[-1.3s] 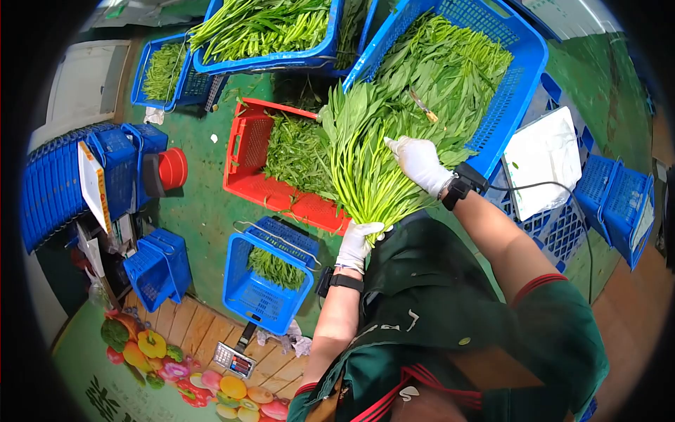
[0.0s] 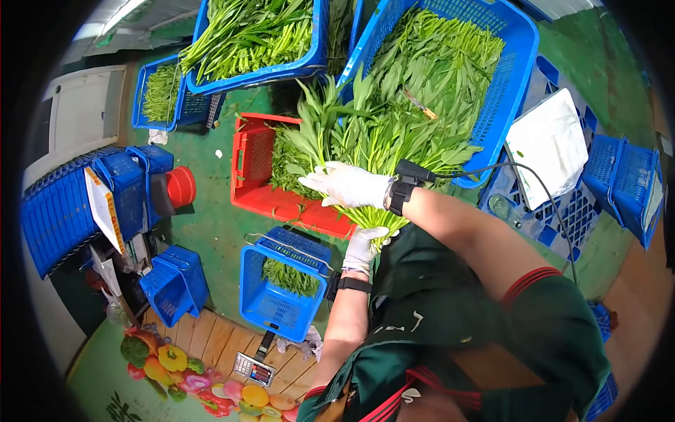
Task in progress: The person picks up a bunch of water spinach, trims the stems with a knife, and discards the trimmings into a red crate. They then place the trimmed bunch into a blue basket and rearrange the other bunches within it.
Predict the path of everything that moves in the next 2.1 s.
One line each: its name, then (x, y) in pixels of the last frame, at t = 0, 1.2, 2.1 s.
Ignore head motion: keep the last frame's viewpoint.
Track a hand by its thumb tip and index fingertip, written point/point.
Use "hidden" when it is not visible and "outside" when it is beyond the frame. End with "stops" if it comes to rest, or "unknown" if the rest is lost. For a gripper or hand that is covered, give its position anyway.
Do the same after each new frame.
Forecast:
bunch of water spinach: (369, 160) (369, 175) (242, 307)
left hand: (384, 230)/(387, 220) (379, 239)/(375, 215) (312, 325)/(294, 301)
right hand: (324, 206)/(302, 178) (402, 211)/(409, 175) (273, 312)/(249, 298)

